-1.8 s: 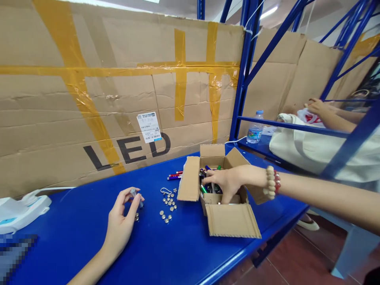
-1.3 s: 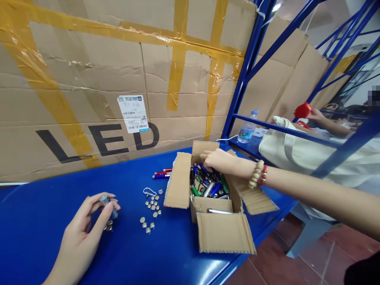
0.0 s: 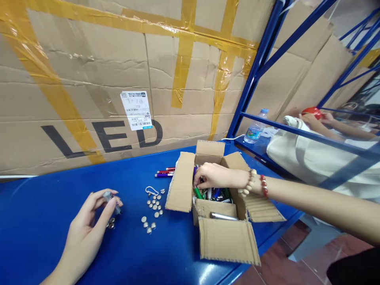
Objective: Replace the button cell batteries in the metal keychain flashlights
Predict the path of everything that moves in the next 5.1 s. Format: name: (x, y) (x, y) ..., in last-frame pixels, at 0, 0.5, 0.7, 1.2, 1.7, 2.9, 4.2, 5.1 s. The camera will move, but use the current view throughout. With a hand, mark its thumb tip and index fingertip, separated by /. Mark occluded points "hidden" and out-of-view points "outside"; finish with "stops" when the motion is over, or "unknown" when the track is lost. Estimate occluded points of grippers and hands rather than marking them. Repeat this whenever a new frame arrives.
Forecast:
right hand: (198, 188)/(196, 188) (178, 242)/(177, 247) (169, 260)/(177, 264) (198, 182)/(200, 182) (182, 214)/(184, 210) (203, 182)/(200, 183) (198, 191)/(197, 191) unknown

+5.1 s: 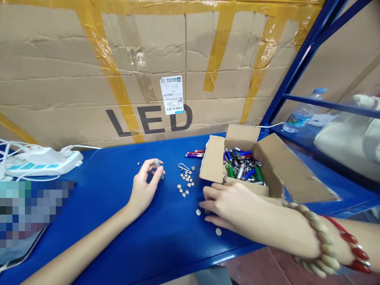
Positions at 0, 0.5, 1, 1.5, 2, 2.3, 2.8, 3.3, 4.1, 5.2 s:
small open cardboard box of flashlights: (246, 172) (268, 153) (279, 141) (274, 135) stops
silver flashlight body: (159, 167) (159, 167) (159, 167) (161, 168) (172, 177) (173, 177) (174, 182) (177, 186) stops
silver button cell battery: (198, 212) (198, 212) (198, 212) (198, 212) (198, 212) (198, 212) (198, 212) (198, 212) (185, 175) hidden
silver button cell battery: (218, 231) (218, 231) (218, 231) (218, 231) (218, 231) (218, 231) (218, 231) (218, 231) (218, 231) (211, 240)
silver button cell battery: hidden (207, 211) (207, 211) (207, 211) (200, 184) (197, 175) (177, 180) (179, 185) hidden hidden
left hand: (162, 167)/(162, 165) (164, 166)/(162, 164) (164, 167)/(162, 165) (164, 167)/(163, 165) (172, 178)/(173, 175) (175, 182)/(176, 177) (176, 185)/(179, 180) (177, 186)/(179, 184) (179, 190)/(179, 183) (179, 192)/(179, 184)

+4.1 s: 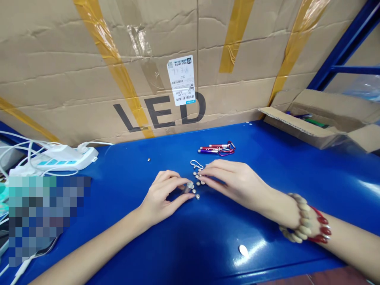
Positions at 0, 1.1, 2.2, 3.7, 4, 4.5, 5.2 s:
silver flashlight body: (188, 186) (188, 188) (189, 189) (187, 188) (158, 163) (135, 158) (189, 182)
small silver flashlight end cap: (207, 166) (207, 166) (207, 166) (207, 166) (207, 166) (207, 166) (202, 173)
silver button cell battery: (243, 250) (233, 256) (206, 193) (191, 189) hidden hidden hidden
left hand: (192, 193)/(191, 185) (192, 195)/(192, 185) (192, 195)/(192, 187) (189, 191)/(191, 183) (162, 161)/(162, 158) (142, 153)/(146, 150) (194, 184)/(198, 187)
right hand: (202, 183)/(200, 181) (235, 269)/(224, 250) (210, 197)/(208, 191) (198, 198)/(189, 190) (200, 177)/(195, 173) (207, 157)/(203, 156) (204, 177)/(204, 175)

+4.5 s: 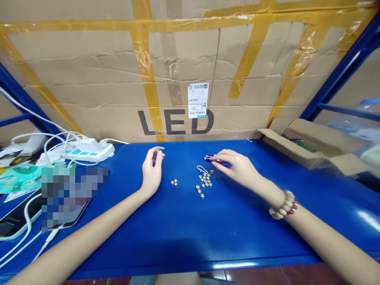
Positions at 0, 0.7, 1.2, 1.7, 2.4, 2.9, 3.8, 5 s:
silver flashlight body: (157, 155) (200, 179) (203, 189) (206, 198) (205, 197) (202, 193) (204, 196) (205, 198)
small silver flashlight end cap: (212, 171) (212, 172) (209, 186) (210, 198) (209, 197) (206, 192) (208, 196) (208, 198)
left hand: (163, 151)/(165, 150) (204, 180)/(207, 184) (202, 188)/(210, 190) (205, 202)/(210, 201) (203, 199)/(209, 196) (200, 194)/(208, 192) (201, 198)/(210, 193) (200, 199)/(211, 198)
right hand: (215, 162)/(211, 161) (214, 175)/(213, 174) (209, 188)/(210, 189) (206, 201)/(210, 199) (205, 198)/(209, 197) (205, 198)/(208, 200) (205, 195)/(210, 199) (204, 196)/(214, 211)

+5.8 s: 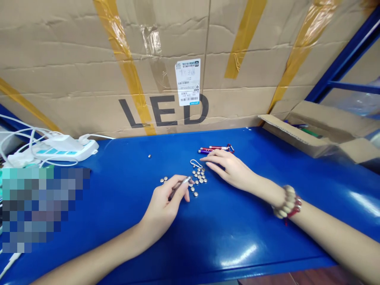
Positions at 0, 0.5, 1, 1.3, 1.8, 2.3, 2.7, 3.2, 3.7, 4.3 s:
silver flashlight body: (183, 183) (177, 181) (172, 185) (172, 184) (175, 186) (184, 186) (186, 193) (184, 196) (185, 199) (193, 183)
silver carabiner clip: (196, 163) (204, 166) (192, 180) (190, 189) (191, 196) (194, 180) (195, 180) (194, 179) (202, 192) (209, 183)
small silver flashlight end cap: (188, 179) (181, 175) (172, 174) (174, 175) (178, 180) (188, 181) (191, 186) (190, 186) (197, 196) (204, 182)
left hand: (189, 182)/(193, 186) (187, 178)/(186, 187) (191, 181)/(180, 188) (187, 181)/(178, 190) (194, 186)/(180, 195) (192, 185)/(183, 185) (195, 189)/(194, 190) (193, 185)/(193, 190) (191, 197)/(199, 192) (176, 184)/(173, 169)
right hand: (207, 165)/(200, 161) (208, 170)/(207, 167) (200, 184)/(197, 183) (194, 194)/(184, 182) (192, 201)/(187, 196) (197, 188)/(194, 188) (200, 187)/(196, 183) (201, 188)/(191, 180) (190, 196)/(182, 189) (194, 184)/(184, 183)

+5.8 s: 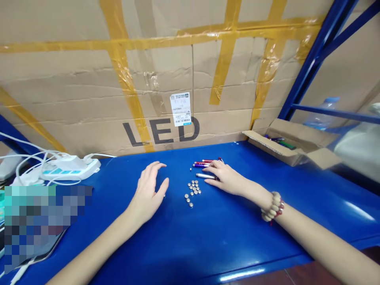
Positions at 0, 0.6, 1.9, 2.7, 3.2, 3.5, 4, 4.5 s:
silver flashlight body: (203, 176) hidden (212, 179) stops
pile of button cell batteries: (192, 191) (192, 191) (189, 192) hidden hidden hidden (257, 165) (249, 160)
left hand: (167, 179)/(166, 169) (171, 184)/(170, 173) (200, 201)/(187, 180) (164, 169)/(162, 162) (174, 175)/(172, 166) (173, 176)/(172, 167) (168, 170)/(172, 163) (163, 171)/(170, 169)
right hand: (205, 179)/(202, 171) (194, 171)/(188, 170) (190, 186)/(189, 184) (189, 197)/(191, 198) (230, 188)/(230, 191) (242, 163)/(241, 166) (251, 168)/(257, 161) (250, 161)/(251, 159)

